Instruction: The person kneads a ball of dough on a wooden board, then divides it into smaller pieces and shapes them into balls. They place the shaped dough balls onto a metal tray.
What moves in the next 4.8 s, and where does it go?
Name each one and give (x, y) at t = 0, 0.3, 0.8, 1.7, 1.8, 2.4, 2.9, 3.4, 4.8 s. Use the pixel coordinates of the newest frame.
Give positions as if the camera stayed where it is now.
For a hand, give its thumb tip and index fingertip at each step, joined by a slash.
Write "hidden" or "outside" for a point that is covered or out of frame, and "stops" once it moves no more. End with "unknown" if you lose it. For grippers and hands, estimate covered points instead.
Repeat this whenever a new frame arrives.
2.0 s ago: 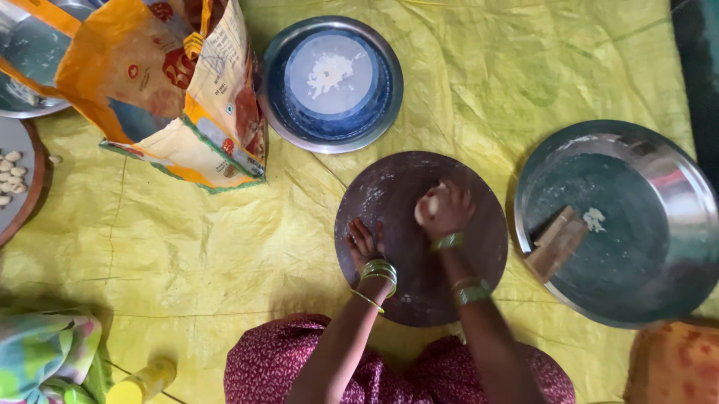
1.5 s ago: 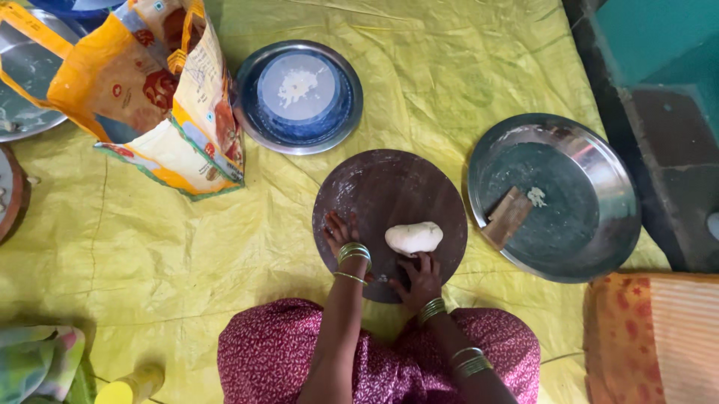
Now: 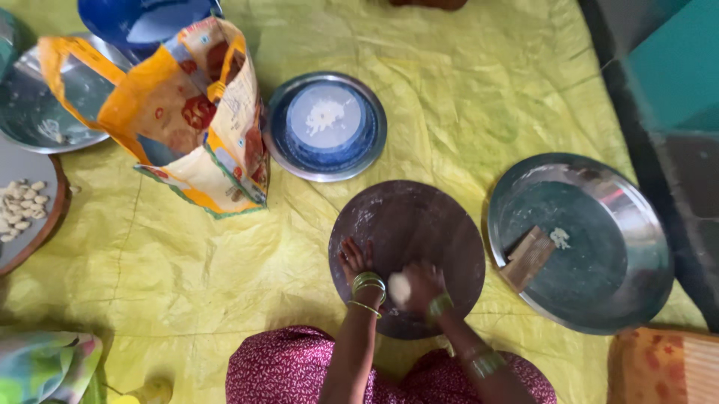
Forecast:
pale dough ball: (401, 288) (427, 260) (419, 259) (415, 232) (416, 239) (429, 276) (437, 271) (437, 260) (417, 256)
left hand: (371, 267)/(368, 236) (375, 264)/(368, 232) (372, 285)/(366, 240) (373, 285)/(364, 243) (370, 270)/(365, 232) (374, 294)/(367, 240) (372, 275)/(367, 237) (372, 283)/(365, 241) (375, 321)/(366, 247)
right hand: (402, 302)/(406, 270) (410, 319)/(427, 262) (422, 247)/(440, 246) (402, 236)/(412, 222) (403, 248)/(412, 236) (428, 288)/(440, 277) (416, 287)/(452, 265) (397, 247)/(405, 243) (384, 269)/(426, 240)

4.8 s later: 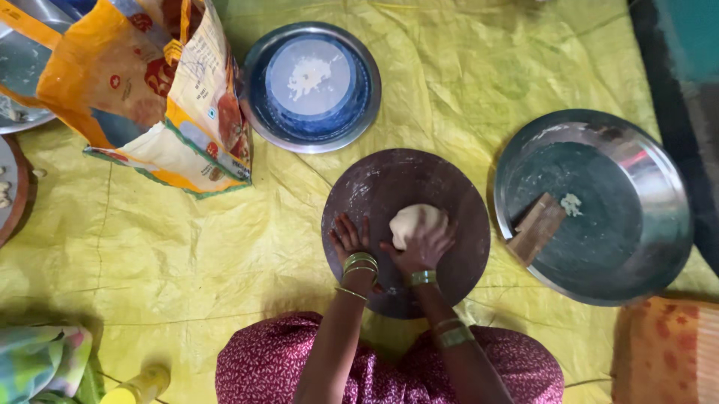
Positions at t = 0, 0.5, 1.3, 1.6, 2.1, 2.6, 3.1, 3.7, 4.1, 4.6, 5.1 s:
pale dough ball: (416, 224) (409, 191) (425, 237) (432, 246) (411, 221) (408, 219) (407, 253) (406, 227) (410, 203) (410, 237) (416, 260)
left hand: (374, 291)/(363, 216) (370, 267)/(358, 216) (375, 274)/(361, 211) (376, 262)/(360, 202) (372, 265)/(358, 212) (376, 294)/(358, 219) (367, 277)/(360, 207) (365, 259)/(360, 216) (365, 253)/(362, 220) (372, 243)/(366, 208) (374, 258)/(363, 208)
right hand: (382, 239)/(425, 208) (393, 183)/(418, 182) (426, 287)/(431, 245) (467, 240)/(476, 241) (401, 199)/(414, 180) (404, 190)/(407, 170) (389, 280)/(399, 246) (388, 204)/(408, 182) (409, 151)/(431, 130) (387, 251)/(390, 224) (395, 254)/(437, 252)

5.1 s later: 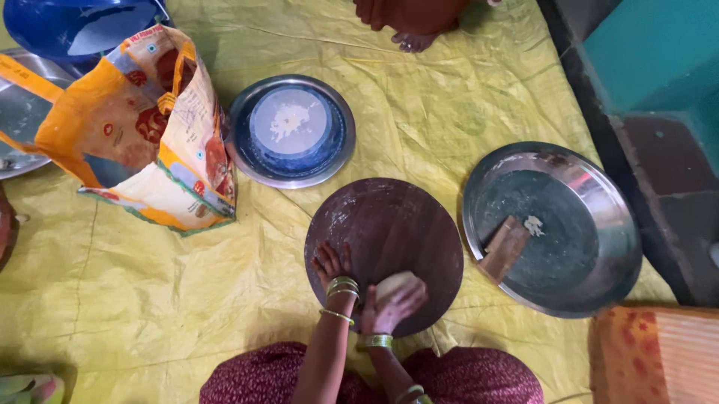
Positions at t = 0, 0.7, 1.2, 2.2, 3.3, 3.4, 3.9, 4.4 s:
pale dough ball: (397, 288) (398, 255) (401, 282) (393, 250) (394, 239) (396, 239) (394, 278) (395, 273)
left hand: (356, 289)/(343, 241) (355, 302)/(342, 255) (356, 300)/(342, 237) (349, 284)/(341, 244) (353, 306)/(341, 249) (355, 315)/(342, 256) (356, 284)/(343, 245) (361, 287)/(345, 242)
right hand: (375, 283)/(415, 278) (398, 229)/(392, 214) (390, 297)/(408, 272) (376, 237)/(398, 203) (388, 193)/(414, 172) (388, 196)/(413, 174) (358, 312)/(388, 258) (367, 289)/(381, 255)

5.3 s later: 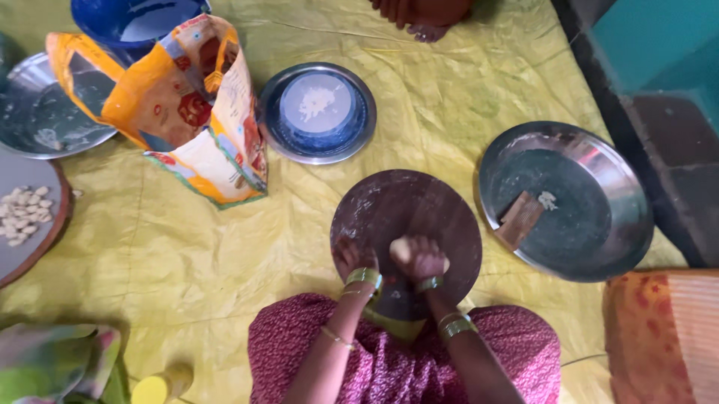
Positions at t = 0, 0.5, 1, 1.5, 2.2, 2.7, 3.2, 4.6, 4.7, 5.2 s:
pale dough ball: (411, 254) (492, 169) (404, 238) (403, 254) (396, 262) (422, 250) (407, 254) (427, 255) (429, 254) (441, 283)
left hand: (391, 280)/(366, 237) (399, 273)/(370, 235) (371, 264)/(364, 247) (385, 266)/(348, 222) (405, 263)/(402, 247) (426, 277)/(401, 256) (419, 273)/(418, 262) (438, 281)/(423, 276) (441, 281)/(427, 279) (432, 290)/(468, 305)
right hand: (391, 250)/(410, 228) (478, 181)/(517, 163) (429, 253)/(432, 242) (432, 231)/(438, 236) (408, 266)/(407, 245) (416, 261)/(419, 250) (420, 272)/(410, 256) (420, 253)/(427, 233) (424, 257)/(430, 233) (470, 279)/(435, 242)

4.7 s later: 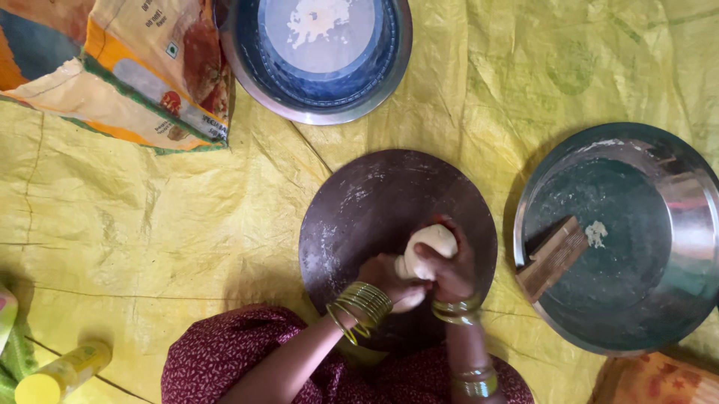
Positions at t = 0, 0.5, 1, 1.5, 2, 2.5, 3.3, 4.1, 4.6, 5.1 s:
pale dough ball: (426, 251) (429, 305) (432, 261) (421, 272) (394, 250) (394, 244) (393, 234) (388, 291) stops
smaller pale dough piece: hidden hidden hidden (494, 239) (444, 240) (453, 244) stops
left hand: (431, 289)/(415, 274) (417, 306)/(453, 332) (431, 286)/(422, 277) (430, 282)/(417, 258) (398, 232)/(390, 239) (381, 210)/(348, 193) (373, 181)/(354, 178) (409, 283)/(407, 263) (402, 292)/(399, 273) (338, 289)/(331, 274)
right hand: (419, 258)/(436, 226) (467, 321)/(438, 262) (425, 265)/(435, 220) (464, 230)/(513, 217) (437, 241)/(458, 220) (378, 208)/(385, 204) (352, 262)/(390, 217) (408, 242)/(407, 241) (448, 258)/(450, 255) (436, 249)/(436, 246)

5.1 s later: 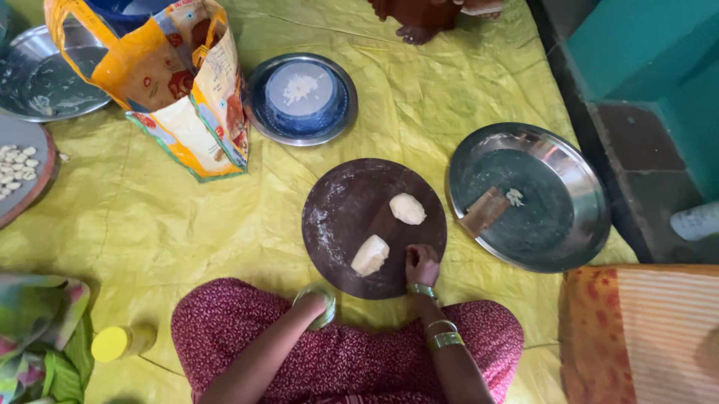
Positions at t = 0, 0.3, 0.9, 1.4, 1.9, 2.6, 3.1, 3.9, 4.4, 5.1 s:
pale dough ball: (370, 256) (367, 255) (357, 198) (376, 231) (388, 247) (365, 215) (367, 244) (385, 263) (364, 245) (515, 229)
left hand: (338, 310)/(330, 301) (326, 257)/(313, 251) (335, 281)/(323, 248) (329, 244)/(323, 239) (330, 239)/(326, 218) (336, 254)/(328, 238) (337, 237)/(329, 222) (341, 242)/(334, 234) (339, 245)/(336, 248) (330, 245)/(328, 243)
right hand: (409, 248)/(409, 245) (357, 267)/(382, 244) (346, 182)/(351, 161) (378, 251)/(374, 234) (399, 240)/(422, 230) (356, 188)/(372, 168) (361, 263)/(360, 236) (385, 257)/(407, 246) (345, 244)/(355, 226) (528, 214)/(532, 219)

